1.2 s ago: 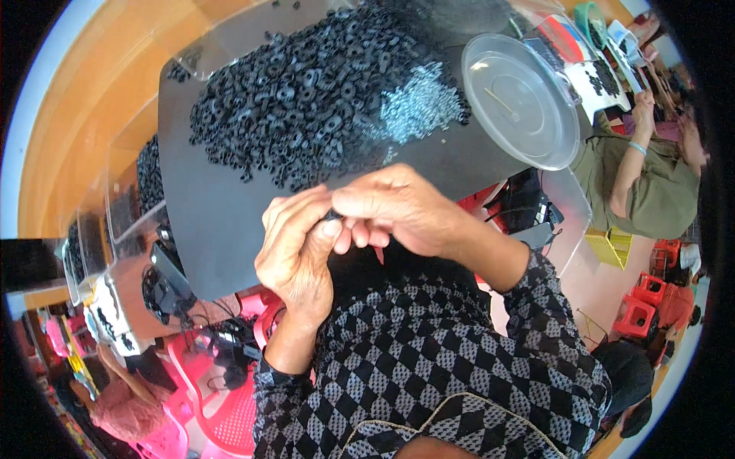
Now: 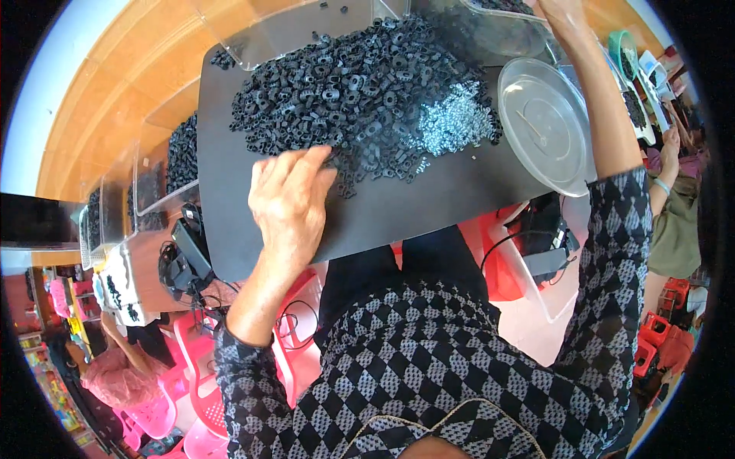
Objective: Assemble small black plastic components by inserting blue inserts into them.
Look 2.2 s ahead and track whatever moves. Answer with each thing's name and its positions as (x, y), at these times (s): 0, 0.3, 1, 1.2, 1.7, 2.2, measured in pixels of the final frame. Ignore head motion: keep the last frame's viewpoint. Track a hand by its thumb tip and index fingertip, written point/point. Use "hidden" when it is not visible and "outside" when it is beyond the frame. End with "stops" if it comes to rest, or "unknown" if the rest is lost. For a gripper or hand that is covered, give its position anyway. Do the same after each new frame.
round black plastic component: hidden hidden (347, 147) (361, 179) (375, 196) (380, 183)
left hand: (326, 175)/(325, 152) (368, 139)/(364, 123) (340, 145)/(344, 142) (354, 175)/(358, 170) (379, 203)/(377, 185) (385, 190)/(382, 175)
right hand: outside outside (449, 164)/(446, 154) (437, 175)/(432, 164) (435, 168)/(440, 165) (430, 158)/(427, 151)

